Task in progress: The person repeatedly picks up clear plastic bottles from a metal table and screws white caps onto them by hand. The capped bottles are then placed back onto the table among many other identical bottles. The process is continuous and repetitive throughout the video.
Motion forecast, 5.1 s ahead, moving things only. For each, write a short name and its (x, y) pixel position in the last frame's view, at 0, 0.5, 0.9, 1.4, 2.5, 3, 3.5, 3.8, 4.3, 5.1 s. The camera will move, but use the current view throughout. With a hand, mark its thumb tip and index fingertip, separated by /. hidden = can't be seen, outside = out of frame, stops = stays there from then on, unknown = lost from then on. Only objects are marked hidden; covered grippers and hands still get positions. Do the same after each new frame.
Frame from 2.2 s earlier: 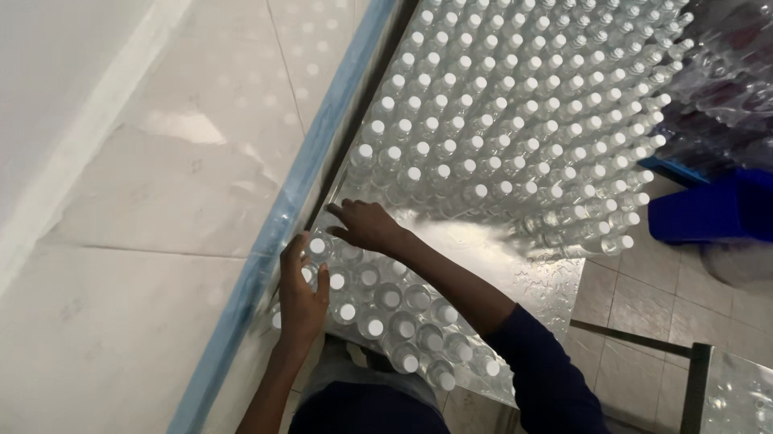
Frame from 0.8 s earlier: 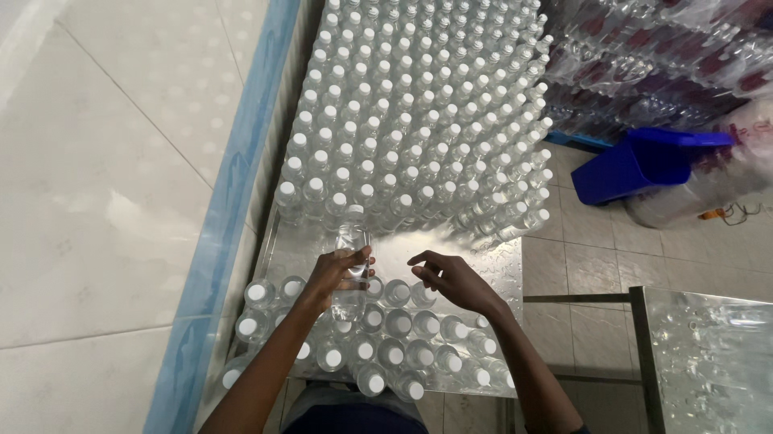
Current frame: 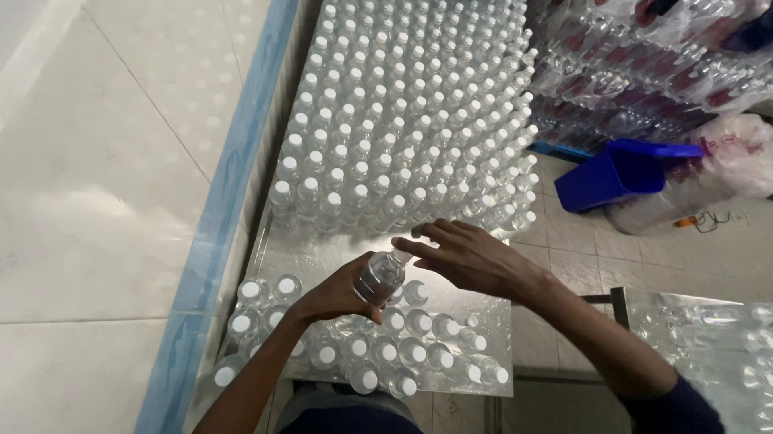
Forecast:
clear plastic bottle with white cap: (380, 276) (401, 305) (417, 310) (429, 293) hidden hidden hidden hidden hidden hidden
clear plastic bottle with white cap: (287, 291) (287, 291) (287, 291) (287, 291) (287, 291) (304, 275) (378, 257) (383, 261) (404, 261) (412, 312)
left hand: (386, 319)/(393, 268) (400, 346)/(408, 311) (408, 343)/(428, 313) (427, 320)/(425, 299) (262, 326)/(246, 302) (322, 304)/(278, 248) (396, 280)/(385, 266) (403, 277)/(388, 271) (419, 297)/(403, 274) (408, 352)/(408, 313)
right hand: (418, 262)/(396, 241) (427, 314)/(431, 278) (445, 290)/(462, 307) (455, 284)/(459, 288) (321, 256)/(319, 235) (308, 278)/(310, 255) (488, 235)/(492, 211) (559, 291)/(559, 278) (502, 293)/(508, 272) (446, 318)/(449, 273)

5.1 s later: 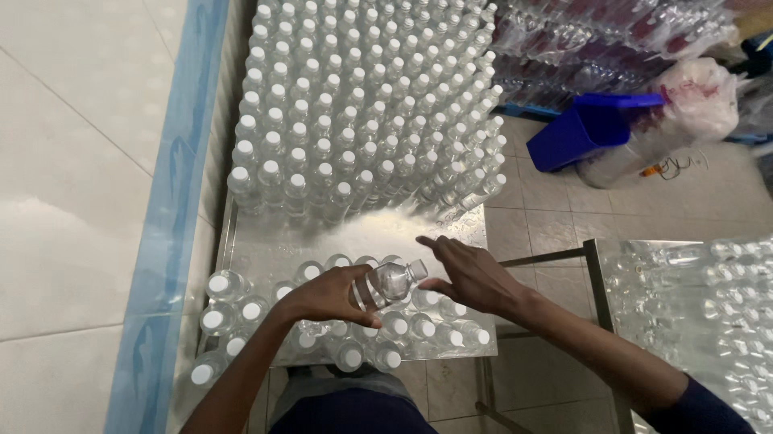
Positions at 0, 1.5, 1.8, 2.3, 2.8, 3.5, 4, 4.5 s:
clear plastic bottle with white cap: (384, 286) (412, 231) (405, 212) (393, 195) hidden hidden hidden hidden
clear plastic bottle with white cap: hidden hidden hidden hidden (336, 270) (452, 293) (407, 274) (412, 266)
left hand: (383, 326)/(381, 288) (415, 231)/(442, 207) (383, 229)/(372, 182) (268, 332)/(247, 310) (509, 350)/(534, 273) (448, 334)/(469, 259) (432, 258)/(426, 259) (438, 249)/(431, 255)
right hand: (420, 287)/(419, 242) (457, 207)/(453, 222) (414, 191)/(418, 193) (395, 196)/(399, 192) (334, 268)/(334, 253) (475, 278)/(472, 271) (504, 259)/(494, 252) (499, 274)/(488, 270)

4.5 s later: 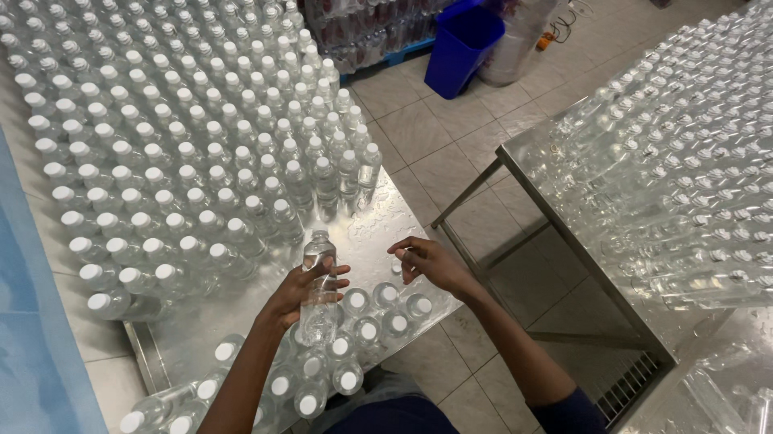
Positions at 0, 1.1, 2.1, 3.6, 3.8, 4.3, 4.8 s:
clear plastic bottle with white cap: (319, 287) (306, 273) (352, 324) (395, 294) (375, 276) (351, 216) (299, 209)
left hand: (331, 260)/(336, 264) (336, 296)/(321, 230) (359, 357)/(372, 319) (395, 324)/(420, 311) (387, 295)/(391, 250) (364, 249)/(346, 194) (238, 368)/(217, 351)
right hand: (398, 251)/(390, 250) (381, 286)/(376, 287) (384, 318)/(377, 289) (416, 263)/(428, 282) (413, 245)/(428, 263) (365, 196)/(370, 197) (294, 198)/(299, 187)

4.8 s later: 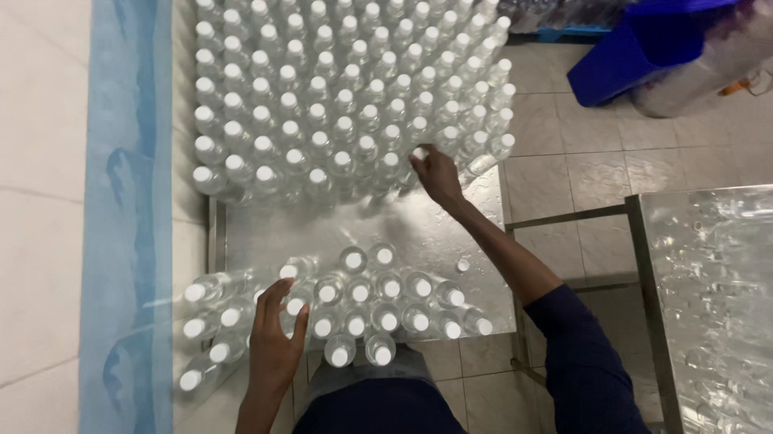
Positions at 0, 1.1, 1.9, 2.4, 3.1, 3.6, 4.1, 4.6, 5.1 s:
clear plastic bottle with white cap: hidden (396, 236) (392, 232) (381, 262) (399, 279) (407, 301) (416, 335) (422, 247) (446, 196)
left hand: (303, 306)/(290, 280) (416, 265)/(401, 234) (418, 252)/(405, 234) (396, 307)/(393, 249) (378, 300)/(394, 263) (391, 333)/(404, 296) (386, 369)/(418, 349) (430, 252)/(448, 239) (408, 231)/(398, 181)
right hand: (409, 159)/(417, 149) (436, 210)/(441, 185) (461, 250)/(457, 232) (437, 253)/(414, 220) (444, 259)/(462, 295) (444, 300)/(447, 295) (449, 358)/(466, 321) (477, 247)/(487, 276) (446, 179)/(458, 176)

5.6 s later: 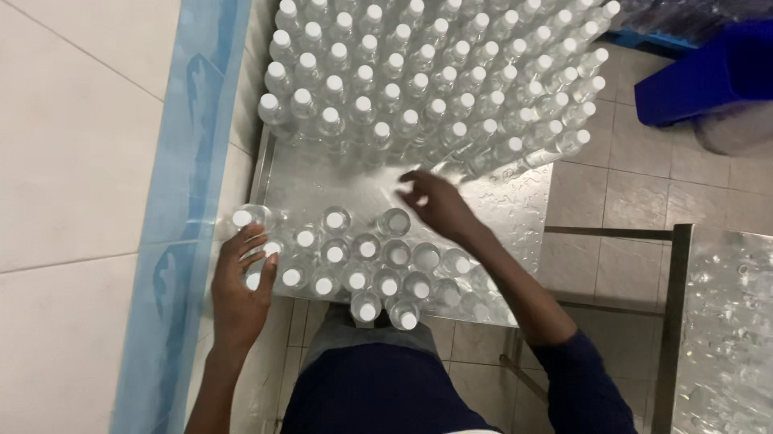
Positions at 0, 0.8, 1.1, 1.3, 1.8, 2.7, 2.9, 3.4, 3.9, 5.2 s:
clear plastic bottle with white cap: (336, 223) (388, 197) (368, 188) (359, 192) (361, 182) (405, 264) (417, 294) (451, 227) (455, 178) hidden
left hand: (272, 255)/(255, 224) (396, 258)/(381, 214) (383, 210)/(382, 205) (381, 201)/(374, 205) (377, 202)/(375, 199) (390, 316)/(391, 274) (376, 333)/(412, 320) (457, 231)/(478, 208) (458, 208)/(477, 147) (287, 251)/(218, 191)
right hand: (400, 199)/(398, 181) (384, 213)/(384, 165) (458, 219)/(459, 198) (469, 251)/(468, 233) (447, 249)/(445, 233) (446, 246)/(466, 288) (447, 326)/(462, 287) (512, 206)/(528, 238) (507, 163)/(504, 161) (268, 229)/(261, 202)

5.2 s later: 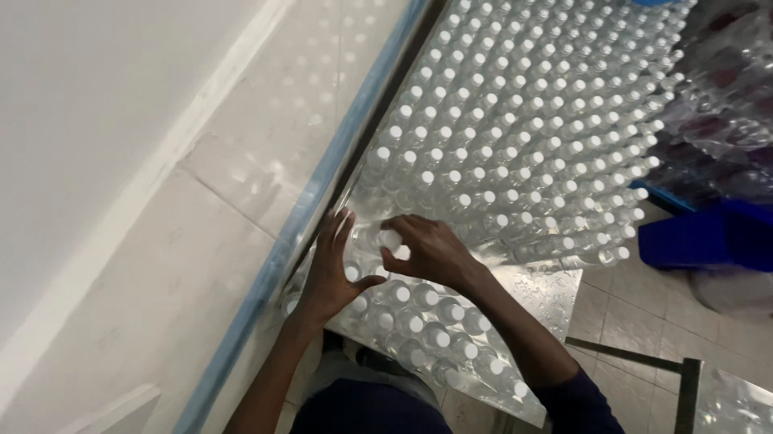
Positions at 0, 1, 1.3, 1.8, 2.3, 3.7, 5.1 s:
clear plastic bottle with white cap: (372, 246) (427, 250) (441, 242) (463, 292) (467, 324) (537, 349) hidden
left hand: (387, 277)/(354, 211) (449, 243)/(436, 242) (457, 256)/(447, 242) (445, 335)/(470, 301) (458, 365)/(482, 310) (554, 349)/(582, 342) (418, 292)/(419, 261)
right hand: (380, 253)/(384, 229) (515, 301)/(508, 287) (508, 298)/(500, 285) (511, 295)/(509, 259) (506, 306)/(543, 345) (582, 351)/(589, 386) (508, 275)/(510, 263)

